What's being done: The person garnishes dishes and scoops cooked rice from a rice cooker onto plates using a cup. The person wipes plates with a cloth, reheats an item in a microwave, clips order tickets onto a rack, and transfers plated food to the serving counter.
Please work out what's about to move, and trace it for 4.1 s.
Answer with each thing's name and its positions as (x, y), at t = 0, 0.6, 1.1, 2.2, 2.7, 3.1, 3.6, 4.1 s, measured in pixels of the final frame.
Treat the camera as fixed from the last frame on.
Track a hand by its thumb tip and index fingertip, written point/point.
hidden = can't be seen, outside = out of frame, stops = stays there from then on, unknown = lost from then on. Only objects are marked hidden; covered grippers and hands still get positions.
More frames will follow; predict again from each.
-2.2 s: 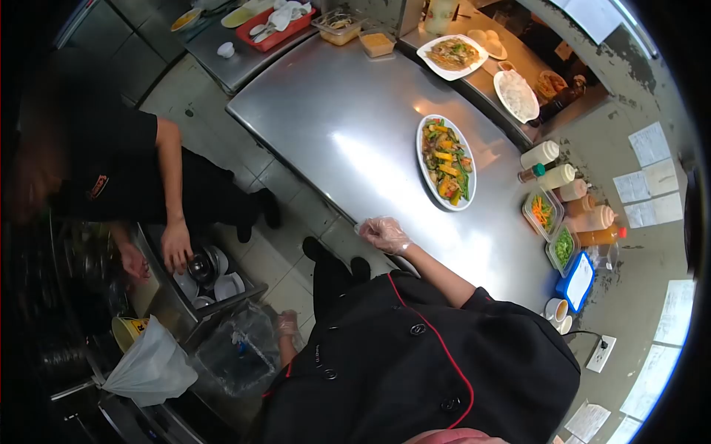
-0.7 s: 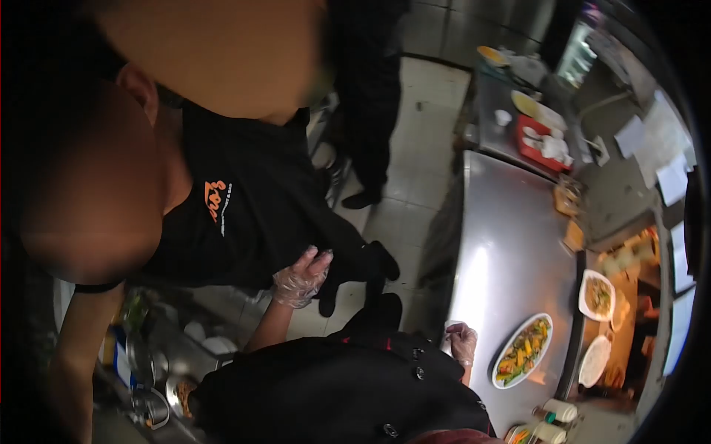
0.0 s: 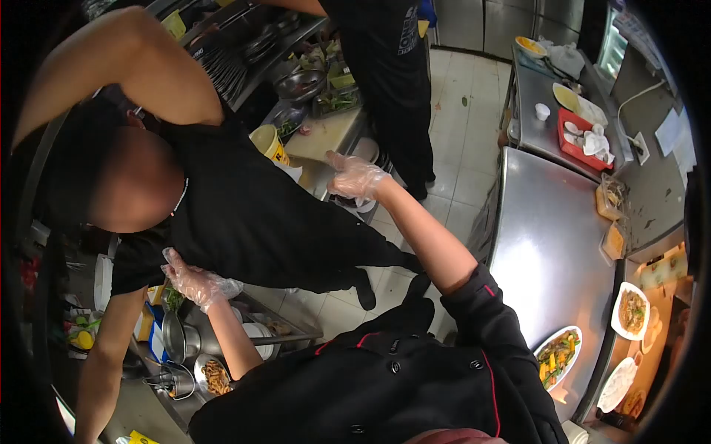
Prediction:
left hand: (172, 250)/(166, 257) (255, 229)/(221, 223) (429, 250)/(434, 235) (453, 284)/(455, 282) (510, 258)/(511, 259) (626, 194)/(627, 191) unknown
right hand: (339, 190)/(331, 156) (383, 240)/(381, 216) (463, 303)/(462, 289) (460, 324)/(461, 314) (584, 288)/(579, 284) unknown

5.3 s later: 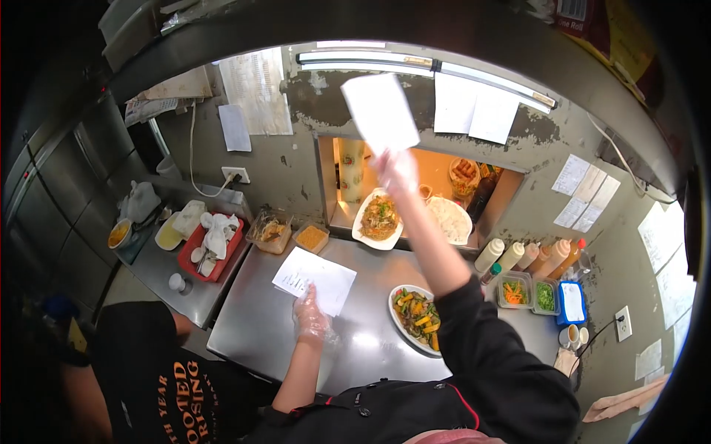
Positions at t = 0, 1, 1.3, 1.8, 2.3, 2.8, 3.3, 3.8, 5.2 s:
white paper order ticket: (314, 282) (361, 284) (404, 293) hidden hidden hidden hidden hidden hidden
white paper order ticket: (318, 277) (372, 285) (417, 302) hidden hidden hidden hidden hidden hidden
white paper order ticket: (380, 112) (367, 282) (409, 294) hidden hidden hidden hidden hidden hidden
white paper order ticket: (453, 104) (453, 104) (453, 104) (453, 104) (453, 104) (453, 104) (453, 104) (453, 104) (318, 98)
white paper order ticket: (493, 115) (493, 115) (493, 115) (493, 115) (493, 115) (493, 115) (493, 115) (493, 115) (353, 97)
left hand: (311, 283)/(311, 280) (362, 292)/(353, 278) (379, 303)/(386, 282) (346, 299)/(366, 277) (341, 295)/(355, 285) (344, 296)/(357, 282) (351, 300)/(363, 289) (405, 206)/(398, 198) (298, 94)/(296, 97)
right hand: (389, 147)/(387, 148) (375, 311)/(403, 265) (408, 328)/(401, 302) unknown

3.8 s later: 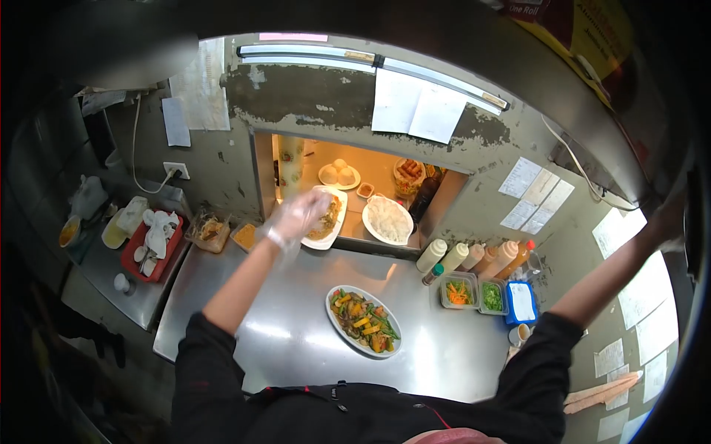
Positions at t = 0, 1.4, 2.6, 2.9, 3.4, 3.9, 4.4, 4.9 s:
white paper order ticket: (394, 102) (255, 92) (253, 89) (253, 89) (253, 89) (253, 89) (253, 89) hidden
white paper order ticket: (437, 113) (290, 93) (289, 89) (289, 89) (289, 89) (289, 89) (289, 89) hidden
left hand: (332, 207)/(328, 198) (236, 88)/(234, 91) (201, 347)/(210, 350) (213, 398)/(219, 406) (266, 440)/(267, 440) outside outside outside
right hand: (675, 178)/(675, 178) (300, 88)/(304, 95) (269, 346)/(272, 345) (280, 366)/(282, 364) (297, 396)/(298, 394) (284, 408)/(285, 407) (198, 433)/(200, 432) (125, 415)/(129, 415)

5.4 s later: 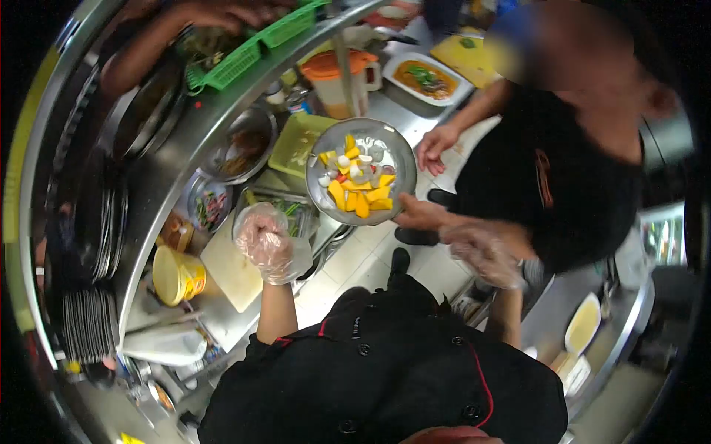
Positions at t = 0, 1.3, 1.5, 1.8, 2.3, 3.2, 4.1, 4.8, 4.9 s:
white dish of orange curry with greens: (425, 79) (425, 79) (425, 79) (425, 79) (428, 81) (412, 184) (281, 344) (258, 403) (259, 411)
left hand: (273, 218)/(278, 222) (310, 195)/(317, 199) (372, 144)/(380, 147) (407, 63)/(410, 62) (402, 46)/(389, 50) (337, 201)/(364, 197) (275, 400)/(287, 375) outside/(271, 428) outside/(269, 434)
right hand: (456, 248)/(450, 239) (448, 167)/(449, 163) (455, 149)/(456, 146) (462, 104)/(459, 107) (459, 91)/(460, 94) (446, 143)/(443, 143) (252, 303)/(258, 299) (224, 376)/(230, 372) (227, 384)/(232, 379)

